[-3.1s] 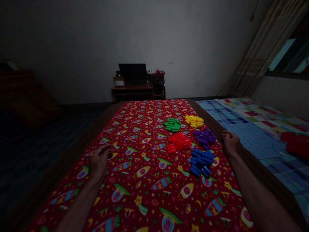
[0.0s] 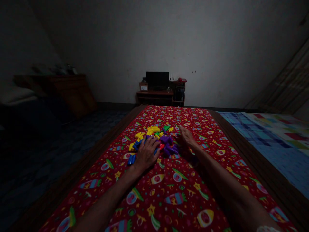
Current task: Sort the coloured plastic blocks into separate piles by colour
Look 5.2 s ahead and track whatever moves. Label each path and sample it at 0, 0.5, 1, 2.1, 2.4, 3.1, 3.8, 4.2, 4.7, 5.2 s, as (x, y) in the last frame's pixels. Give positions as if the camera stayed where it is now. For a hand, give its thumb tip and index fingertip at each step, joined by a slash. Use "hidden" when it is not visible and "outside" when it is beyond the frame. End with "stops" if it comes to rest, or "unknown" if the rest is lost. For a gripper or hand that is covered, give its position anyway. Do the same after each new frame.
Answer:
heap of coloured plastic blocks: (154, 142) (155, 148) (148, 146) (142, 146) (144, 146) (143, 142) (146, 146) (146, 146) (147, 142) (146, 146)
left hand: (158, 149)/(161, 144) (201, 165)/(204, 160) (164, 143)/(165, 141) (145, 133)/(143, 126) (143, 129)/(142, 126) (151, 147)/(155, 138) (157, 135)/(155, 133) (127, 139)/(127, 136) (165, 163)/(170, 153) (150, 129)/(151, 127)
right hand: (179, 126)/(175, 130) (210, 143)/(207, 137) (215, 145)/(210, 142) (160, 128)/(158, 131) (207, 141)/(205, 143) (214, 145)/(212, 142) stops

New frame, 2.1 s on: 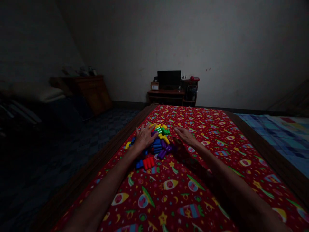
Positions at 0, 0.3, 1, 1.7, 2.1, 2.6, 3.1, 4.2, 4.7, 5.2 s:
heap of coloured plastic blocks: (153, 146) (155, 146) (155, 142) (158, 146) (158, 146) (160, 143) (157, 147) (158, 147) (159, 149) (160, 150)
left hand: (157, 134)/(155, 126) (155, 129)/(153, 126) (163, 149)/(167, 139) (169, 135)/(166, 133) (140, 138)/(140, 135) (178, 167)/(183, 157) (162, 129)/(163, 127) (160, 128)/(159, 127) unknown
right hand: (174, 129)/(170, 132) (225, 147)/(222, 148) (233, 151)/(230, 147) stops

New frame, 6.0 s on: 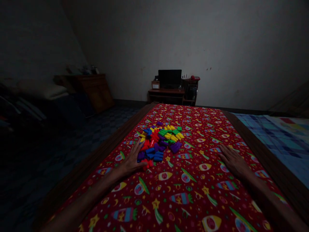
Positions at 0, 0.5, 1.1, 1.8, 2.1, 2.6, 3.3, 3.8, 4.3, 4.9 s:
heap of coloured plastic blocks: (159, 142) (161, 142) (161, 144) (171, 148) (173, 148) (184, 151) (195, 149) (195, 151) (195, 155) (194, 156)
left hand: (147, 162)/(145, 142) (157, 160)/(154, 139) (150, 130)/(151, 125) (158, 124)/(159, 121) (180, 122)/(181, 123) (177, 129)/(181, 126) (193, 164)/(188, 137) (172, 138)/(175, 134) (188, 123)/(190, 124) (167, 139)/(168, 134)
right hand: (222, 158)/(217, 150) (215, 160)/(212, 150) (220, 156)/(218, 148) (220, 157)/(218, 148) (220, 156)/(217, 147) stops

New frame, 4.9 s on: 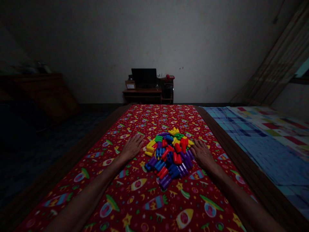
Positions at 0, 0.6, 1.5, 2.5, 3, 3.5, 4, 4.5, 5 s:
yellow plastic block: (190, 142) (190, 144) (201, 128) stops
yellow plastic block: (174, 131) (174, 131) (174, 131) (191, 133) (201, 134) stops
yellow plastic block: hidden hidden (171, 127) (171, 127) (178, 128) (185, 122) (191, 123) (197, 124) (195, 127)
left hand: (143, 143)/(145, 137) (136, 147)/(138, 140) stops
right hand: (192, 149)/(190, 145) (194, 145)/(193, 140) (177, 129)/(176, 126) (186, 125)/(184, 125) (181, 130)/(181, 130) (187, 127)/(186, 122) (186, 134)/(184, 133) (199, 127)/(199, 126) (197, 126)/(197, 125)

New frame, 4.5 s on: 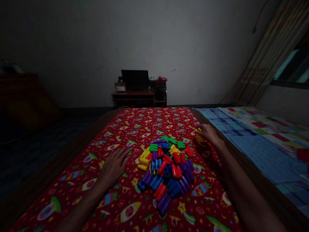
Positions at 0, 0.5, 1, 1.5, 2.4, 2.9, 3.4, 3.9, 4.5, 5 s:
yellow plastic block: (174, 149) (174, 149) (178, 146) (205, 137) (205, 138) (205, 138) hidden hidden hidden hidden
yellow plastic block: hidden hidden hidden (176, 151) hidden hidden (183, 134) (198, 126) hidden hidden
heap of coloured plastic blocks: (166, 169) (166, 169) (166, 169) (166, 169) (166, 169) (166, 169) (166, 169) (166, 169) (166, 169) (163, 175)
right hand: (197, 132)/(196, 129) (195, 130)/(195, 129) (177, 141)/(174, 141) (208, 132)/(205, 132) (178, 146)/(177, 147) (176, 152)/(179, 153) (183, 135)/(185, 139) (195, 127)/(199, 131) (183, 130)/(183, 134) (163, 143)/(158, 140)

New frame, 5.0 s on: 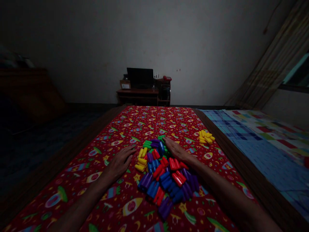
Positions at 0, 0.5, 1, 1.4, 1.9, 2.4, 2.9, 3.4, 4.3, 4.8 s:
yellow plastic block: (142, 161) (142, 161) (142, 161) (142, 161) (142, 161) (131, 163) (149, 146) (204, 127) (215, 132) hidden
yellow plastic block: (140, 168) (140, 168) (140, 168) (140, 168) (140, 168) (140, 168) (135, 166) (131, 166) (157, 148) (200, 134)
green plastic block: hidden hidden hidden hidden (173, 136) (168, 142) stops
heap of coloured plastic blocks: (165, 173) (164, 173) (154, 169) (156, 171) stops
left hand: (132, 156)/(137, 151) (132, 156)/(137, 151) (132, 155)/(137, 151) (132, 155)/(137, 151) (132, 155)/(136, 151) (136, 153)/(139, 148) (149, 148)/(147, 141) (134, 166)/(136, 162) (149, 156)/(149, 151) (127, 150)/(131, 147)
right hand: (166, 142)/(161, 138) (189, 179)/(184, 155) (165, 181)/(163, 154) (165, 145)/(166, 144) (172, 138)/(173, 142) (171, 142)/(170, 144) (154, 149)/(152, 148) (208, 130)/(204, 124) (161, 147)/(159, 149) (204, 132)/(204, 132)

